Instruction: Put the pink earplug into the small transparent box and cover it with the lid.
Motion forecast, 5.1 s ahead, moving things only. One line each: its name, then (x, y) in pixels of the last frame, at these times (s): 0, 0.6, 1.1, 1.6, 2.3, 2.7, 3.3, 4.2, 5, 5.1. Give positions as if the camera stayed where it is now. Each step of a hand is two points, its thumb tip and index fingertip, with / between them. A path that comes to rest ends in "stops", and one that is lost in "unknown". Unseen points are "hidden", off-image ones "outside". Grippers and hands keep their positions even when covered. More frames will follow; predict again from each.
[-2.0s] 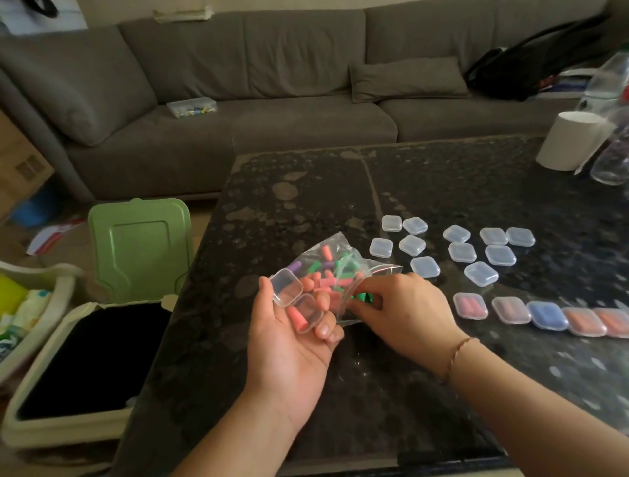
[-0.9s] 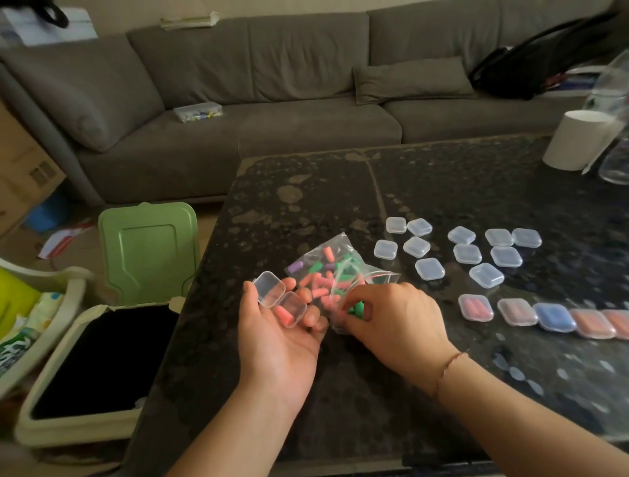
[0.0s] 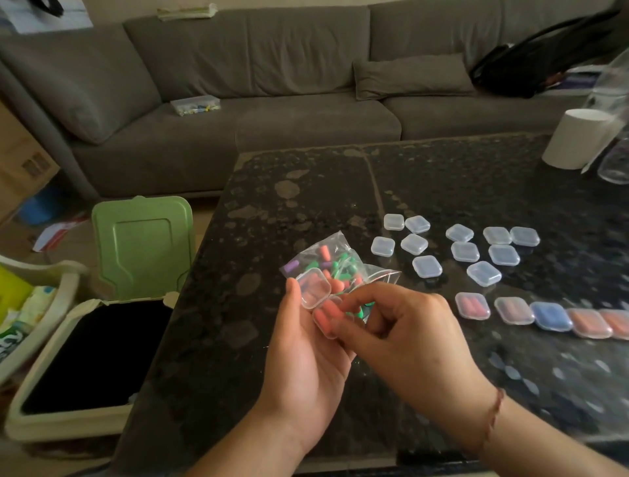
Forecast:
small transparent box: (321, 303) (351, 315) (406, 298) (436, 300) stops
small transparent box: (427, 267) (427, 267) (427, 267) (427, 267) (386, 266) (353, 297) (358, 302) (278, 280) (294, 282) (310, 289)
pink earplug: (321, 322) hidden hidden (429, 301) hidden hidden hidden hidden hidden hidden
pink earplug: (333, 312) hidden hidden (442, 301) hidden hidden hidden hidden hidden hidden
pink earplug: hidden hidden hidden hidden hidden hidden hidden hidden (355, 305) (337, 305)
left hand: (294, 278)/(347, 274) (371, 311)/(355, 258) (382, 317)/(377, 274) (341, 294)/(361, 301) (337, 282)/(366, 290) (343, 278)/(359, 269) (350, 294)/(364, 278) (270, 259)/(299, 259) (287, 258)/(320, 259) (294, 269)/(331, 261)
right hand: (324, 318)/(343, 314) (369, 328)/(360, 293) (399, 312)/(406, 289) (427, 272)/(435, 266) (380, 278)/(390, 254) (361, 300)/(370, 297) (370, 301)/(377, 304) (365, 269)/(373, 287) (349, 306)/(372, 325) (335, 307)/(350, 327)

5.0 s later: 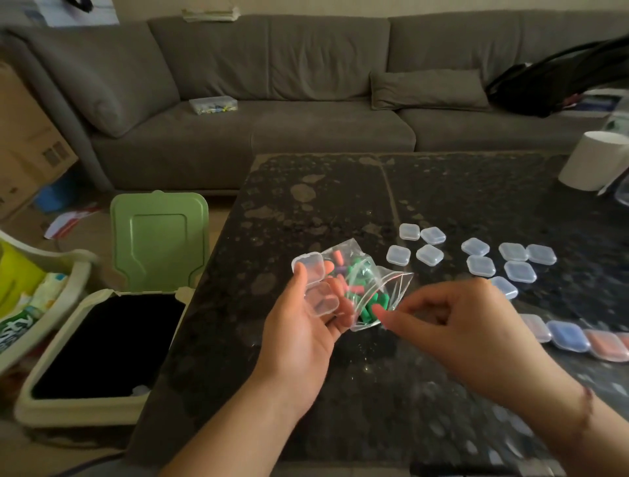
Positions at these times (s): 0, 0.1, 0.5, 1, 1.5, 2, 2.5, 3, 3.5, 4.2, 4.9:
small transparent box: (316, 285) (332, 293) (342, 292) (295, 276) (298, 278) (299, 275) (350, 309) (366, 330) (358, 324) (431, 297) (428, 303)
pink earplug: (378, 312) (364, 310) (342, 314) (295, 291) (297, 293) (297, 291) (337, 320) (352, 336) hidden hidden (423, 302)
pink earplug: hidden hidden hidden hidden hidden hidden (378, 309) (367, 341) hidden hidden (433, 303)
clear zip bag of colored earplugs: (357, 282) (357, 282) (357, 282) (350, 280) (343, 275) (345, 275) (347, 273) (347, 273) (347, 273) (352, 281) (353, 280)
left hand: (311, 261)/(342, 264) (318, 272)/(353, 266) (329, 281)/(369, 273) (278, 251)/(309, 249) (279, 257)/(308, 256) (282, 254)/(308, 256) (342, 268)/(383, 294) (364, 282)/(400, 316) (374, 319)/(360, 262) (379, 335)/(387, 314) (355, 308)/(354, 308)
right hand: (373, 312)/(394, 332) (364, 312)/(375, 333) (342, 317)/(359, 328) (362, 293)/(354, 297) (342, 293)/(353, 293) (349, 285)/(355, 288) (398, 308)/(388, 299) (384, 321)/(358, 320) (367, 358)/(354, 326) (420, 307)/(428, 287) (490, 283)/(499, 281)

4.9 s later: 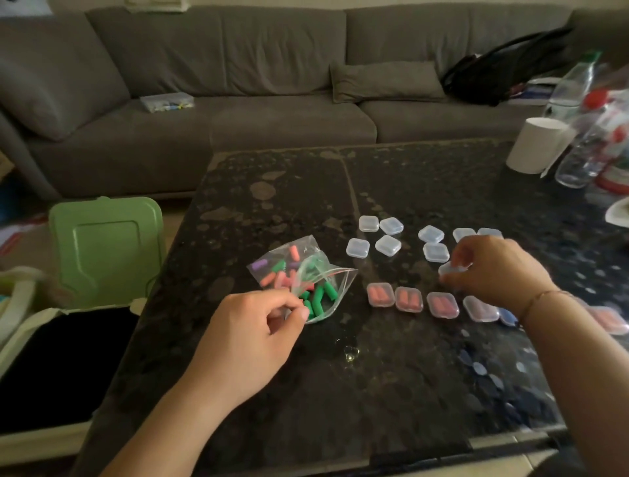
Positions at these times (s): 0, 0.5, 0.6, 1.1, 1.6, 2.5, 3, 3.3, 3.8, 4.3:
small transparent box: (452, 271) (338, 317) (337, 314) (332, 314) (225, 268) (261, 284) (247, 277) (220, 280) (226, 277) (225, 277)
pink earplug: hidden hidden hidden hidden hidden (287, 287) (263, 288) (227, 295) stops
clear zip bag of colored earplugs: (305, 277) (293, 277) (293, 277) (293, 277) (298, 278) (293, 272) (293, 272) (296, 276) (291, 270) (292, 268)
left hand: (308, 306)/(309, 305) (335, 304)/(366, 301) (335, 302)/(360, 300) (334, 310)/(356, 309) (216, 256)/(256, 265) (247, 271)/(308, 280) (237, 265)/(286, 266) (214, 268)/(254, 271) (220, 268)/(261, 273) (214, 266)/(257, 272)
right hand: (443, 269)/(452, 265) (348, 330)/(358, 319) (347, 322)/(358, 319) (347, 318)/(347, 318) (302, 293)/(302, 296) (287, 290)/(303, 311) (323, 271)/(330, 284) (315, 279)/(314, 284) (310, 274)/(320, 282) (298, 270)/(308, 270)

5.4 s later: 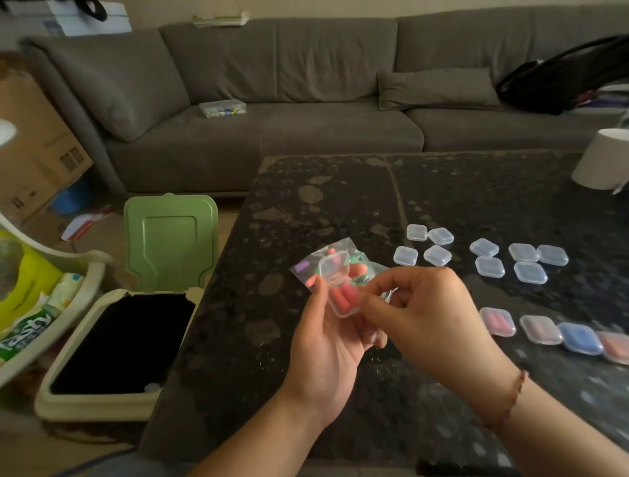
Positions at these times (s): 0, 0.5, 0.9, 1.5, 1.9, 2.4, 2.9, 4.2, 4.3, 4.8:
small transparent box: (341, 286) (341, 296) (358, 303) (358, 307) (364, 309) (431, 272) stops
small transparent box: (530, 272) (530, 272) (530, 272) (530, 272) (530, 272) (530, 272) (531, 266) (390, 292) (391, 293) (383, 292)
pink earplug: (339, 300) (335, 311) (349, 313) (351, 312) (374, 301) (402, 289) (427, 277) stops
pink earplug: (352, 293) (347, 307) (360, 312) (363, 313) (384, 302) (410, 288) (434, 275) stops
clear zip bag of colored earplugs: (334, 262) (334, 262) (334, 262) (334, 262) (334, 262) (349, 279) (350, 280) (343, 266) stops
left hand: (328, 274)/(372, 267) (333, 280)/(377, 288) (346, 281)/(399, 286) (348, 277)/(391, 280) (359, 286)/(381, 269) (372, 309)/(341, 301) (346, 303)/(332, 287) (383, 295)/(396, 283) (385, 296)/(396, 285) (355, 272)/(388, 266)
right hand: (347, 285)/(360, 308) (368, 293)/(366, 296) (356, 309)/(363, 260) (363, 330)/(353, 306) (359, 322)/(368, 313) (427, 266)/(433, 273) (510, 277)/(525, 265) (392, 296)/(402, 299) (395, 293)/(402, 296) (383, 295)/(370, 267)

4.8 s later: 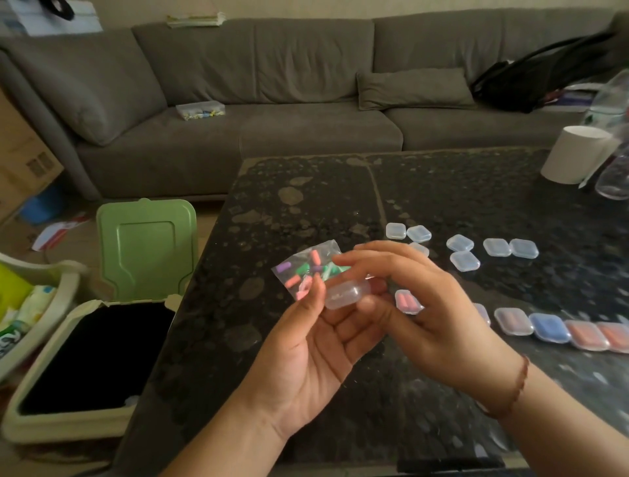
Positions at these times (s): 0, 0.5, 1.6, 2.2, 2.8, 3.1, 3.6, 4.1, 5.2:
small transparent box: (347, 294) (332, 297) (327, 298) (248, 279) (258, 291) (254, 289) (293, 316) (294, 318) (254, 295)
pink earplug: hidden hidden hidden hidden hidden hidden (318, 321) (311, 331) (262, 314)
left hand: (328, 274)/(363, 266) (346, 295)/(353, 276) (356, 306)/(349, 278) (248, 257)/(269, 261) (274, 269)/(292, 280) (270, 267)/(291, 275) (323, 280)/(353, 281) (325, 280)/(358, 283) (265, 279)/(293, 276)
right hand: (357, 295)/(344, 268) (352, 298)/(357, 298) (347, 299)/(358, 298) (348, 295)/(337, 297) (319, 277)/(333, 289) (314, 279)/(323, 280) (332, 311)/(321, 307) (327, 314)/(332, 321) (299, 287)/(310, 282)

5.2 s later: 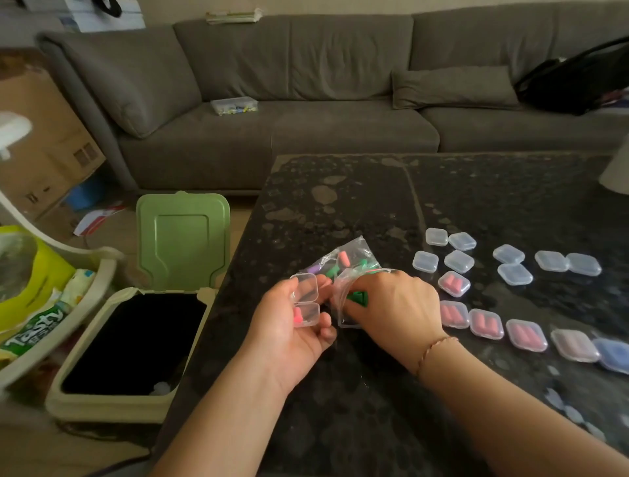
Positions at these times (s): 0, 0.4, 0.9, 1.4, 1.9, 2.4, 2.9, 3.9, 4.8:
small transparent box: (306, 301) (304, 304) (306, 291) (359, 307) (358, 307) (361, 310) (370, 323) (488, 293) hidden
small transparent box: (515, 273) (515, 273) (515, 273) (515, 273) (515, 273) (515, 273) (515, 273) (515, 273) (413, 321)
pink earplug: (298, 316) (298, 319) (299, 309) (353, 326) (354, 326) (354, 324) hidden hidden hidden
pink earplug: hidden hidden (368, 297) (369, 316) (366, 321) (370, 323) hidden hidden hidden
left hand: (303, 280)/(331, 278) (299, 283)/(328, 282) (300, 267)/(325, 265) (357, 279)/(383, 275) (346, 282)/(372, 270) (341, 282)/(373, 268) (385, 314)/(364, 249) (393, 297)/(410, 276) (419, 309)/(441, 316)
right hand: (337, 290)/(347, 286) (338, 292)/(354, 291) (365, 298)/(370, 295) (359, 321)/(367, 304) (357, 315)/(361, 299) (371, 320)/(358, 276) (367, 341)/(372, 327) (476, 290)/(484, 287) (421, 340)/(422, 308)

